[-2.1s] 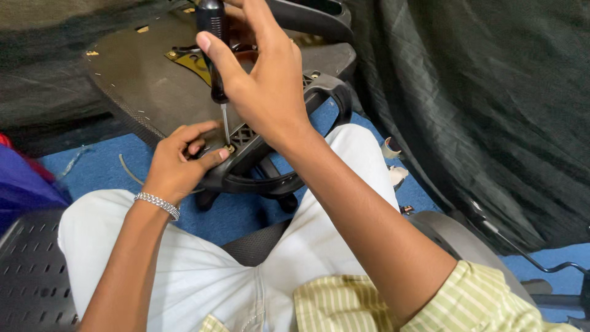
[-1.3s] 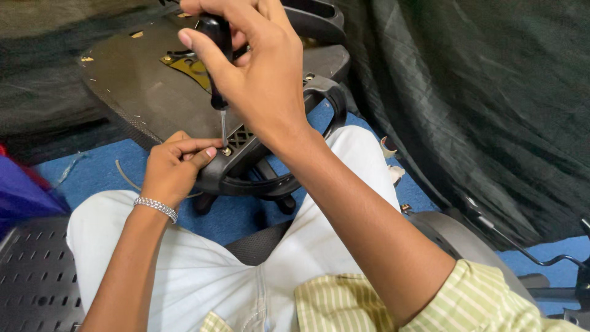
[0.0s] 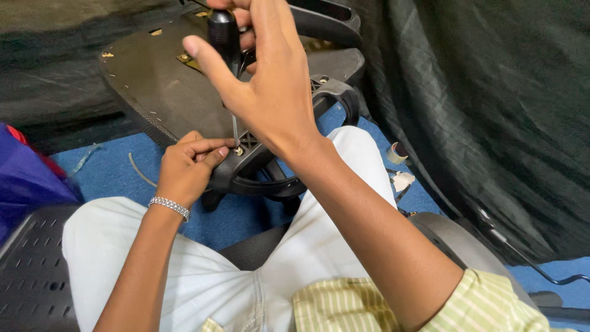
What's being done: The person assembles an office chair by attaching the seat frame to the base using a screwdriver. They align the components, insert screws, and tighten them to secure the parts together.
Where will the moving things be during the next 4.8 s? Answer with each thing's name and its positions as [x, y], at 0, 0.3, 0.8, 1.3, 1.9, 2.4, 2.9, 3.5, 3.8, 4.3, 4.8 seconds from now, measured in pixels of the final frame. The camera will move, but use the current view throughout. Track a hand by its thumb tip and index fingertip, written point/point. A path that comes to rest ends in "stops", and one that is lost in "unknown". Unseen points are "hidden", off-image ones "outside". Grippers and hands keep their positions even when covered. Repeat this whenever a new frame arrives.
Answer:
black-handled screwdriver: [229, 68] [227, 78] [232, 78] [233, 78] [234, 65] [234, 69] [238, 67] [227, 70] [215, 87] [204, 66] [213, 68]
left hand: [227, 152]/[232, 140] [226, 152]/[231, 139] [226, 152]/[231, 139] [228, 152]/[231, 138] [227, 153]/[231, 139] [226, 152]/[231, 139] [227, 154]/[232, 142] [224, 154]/[229, 141] [220, 155]/[225, 143] [218, 156]/[223, 147] [216, 157]/[221, 146]
right hand: [207, 49]/[225, 8] [215, 26]/outside [223, 25]/outside [226, 30]/outside [212, 39]/[219, 6] [208, 52]/[226, 12] [202, 46]/[217, 11] [191, 60]/[204, 12] [205, 57]/[181, 11] [190, 65]/[173, 14] [187, 72]/[182, 21]

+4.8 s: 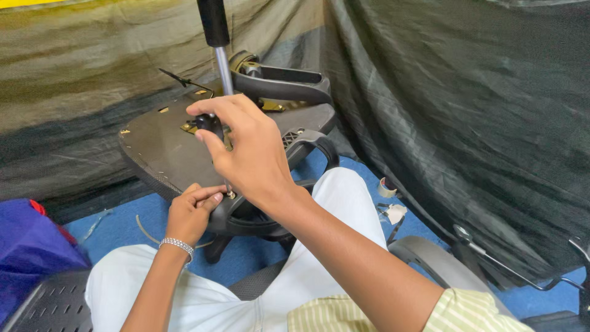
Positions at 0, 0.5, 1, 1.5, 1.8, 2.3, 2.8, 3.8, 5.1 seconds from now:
black-handled screwdriver: [214, 132] [210, 138] [215, 146] [212, 141] [252, 122] [259, 175] [263, 176] [263, 180] [257, 146]
brass screw: [230, 195] [230, 196] [229, 196] [231, 197] [231, 197] [232, 198] [232, 197] [203, 196] hidden
left hand: [220, 197]/[224, 188] [220, 198]/[224, 188] [219, 200]/[224, 189] [221, 200]/[225, 189] [229, 204]/[227, 189] [233, 202]/[231, 191] [231, 202]/[229, 188] [193, 187]/[196, 182] [243, 207]/[210, 187]
right hand: [197, 136]/[195, 107] [193, 129]/[187, 102] [201, 132]/[190, 103] [197, 130]/[185, 91] [249, 77]/[241, 49] [253, 186]/[243, 169] [257, 187]/[245, 171] [262, 194]/[240, 171] [245, 128]/[256, 112]

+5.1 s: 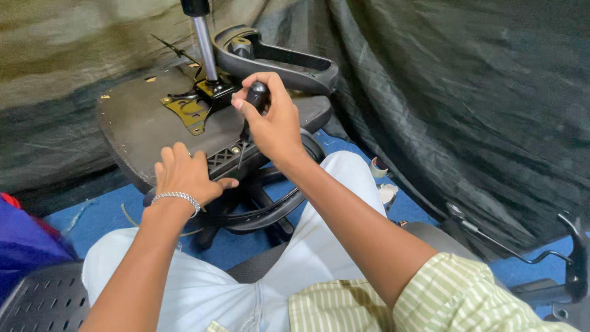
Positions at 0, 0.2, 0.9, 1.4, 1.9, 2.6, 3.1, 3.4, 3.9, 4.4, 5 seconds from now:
black-handled screwdriver: [250, 122] [252, 116] [253, 113] [247, 108] [245, 110] [243, 112] [238, 112] [243, 107] [239, 113] [230, 108] [237, 111]
brass screw: [235, 150] [235, 150] [235, 150] [235, 150] [247, 155] [245, 158] [243, 159] [242, 158] [242, 159] [237, 147] [234, 146]
left hand: [235, 187]/[201, 166] [228, 190]/[202, 160] [237, 203]/[208, 178] [257, 175]/[247, 156] [245, 164]/[245, 157] [243, 166]/[243, 156] [245, 165]/[242, 156] [243, 165]/[243, 157] [240, 165]/[240, 159] [248, 174]/[241, 158] [253, 182]/[239, 156]
right hand: [237, 102]/[248, 86] [240, 94]/[253, 75] [238, 90]/[249, 68] [230, 95]/[235, 66] [227, 98]/[232, 70] [229, 98]/[242, 60] [227, 99]/[228, 56] [214, 104]/[236, 61] [235, 103]/[229, 62] [214, 102]/[205, 54] [229, 87]/[229, 60]

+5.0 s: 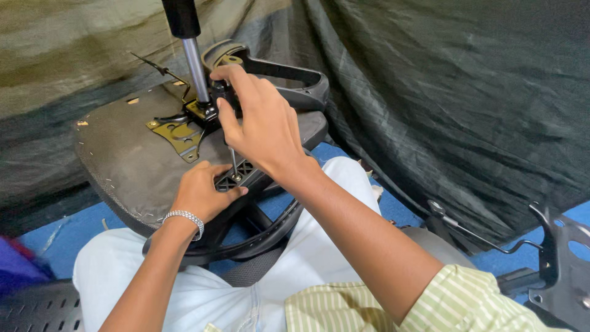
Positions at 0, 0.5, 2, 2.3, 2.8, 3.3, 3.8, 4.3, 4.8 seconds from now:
left hand: [245, 193]/[228, 167] [244, 193]/[229, 166] [245, 192]/[228, 166] [244, 191]/[228, 167] [240, 181]/[231, 162] [234, 181]/[234, 167] stops
right hand: [218, 101]/[216, 75] [222, 102]/[223, 74] [212, 101]/[213, 66] [210, 106]/[228, 86] [205, 108]/[210, 87] [211, 111]/[226, 80] [212, 102]/[217, 78] [208, 107]/[209, 84] [210, 105]/[209, 80]

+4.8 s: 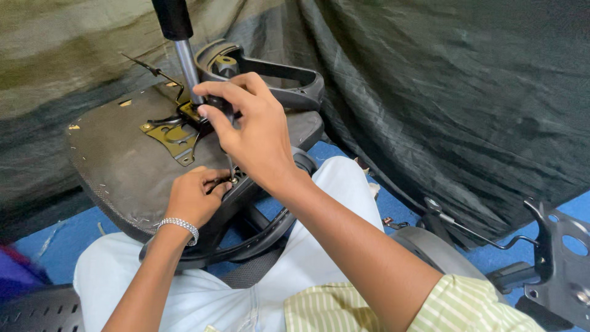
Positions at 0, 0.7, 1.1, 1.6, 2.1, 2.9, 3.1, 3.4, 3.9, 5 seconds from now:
right hand: [202, 110]/[200, 85] [208, 91]/[224, 70] [217, 99]/[211, 79] [213, 99]/[211, 71] [211, 105]/[210, 77] [219, 101]/[223, 81] [220, 99]/[216, 79] [213, 99]/[231, 89] [209, 102]/[220, 82] [196, 113]/[209, 88]

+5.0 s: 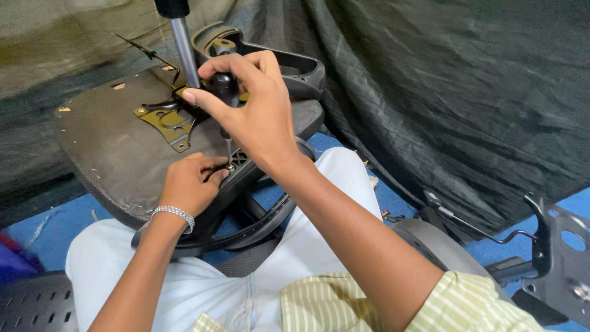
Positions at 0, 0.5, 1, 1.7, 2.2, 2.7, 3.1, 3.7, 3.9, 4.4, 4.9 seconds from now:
black-handled screwdriver: [226, 116] [225, 111] [227, 106] [225, 118] [229, 111] [224, 117] [222, 112] [222, 118] [225, 121] [240, 116] [224, 114]
left hand: [225, 173]/[225, 159] [238, 175]/[219, 156] [239, 178]/[221, 159] [239, 177]/[221, 157] [240, 178]/[222, 158] [239, 178]/[222, 158] [239, 178]/[220, 158] [238, 178]/[223, 159] [240, 178]/[223, 159] [239, 179]/[220, 159] [234, 175]/[221, 155]
right hand: [194, 97]/[208, 70] [207, 84]/[215, 56] [196, 94]/[209, 55] [210, 89]/[213, 63] [208, 79]/[222, 49] [209, 85]/[217, 62] [214, 84]/[210, 58] [218, 91]/[202, 58] [209, 95]/[210, 73] [211, 96]/[229, 88] [214, 94]/[226, 56]

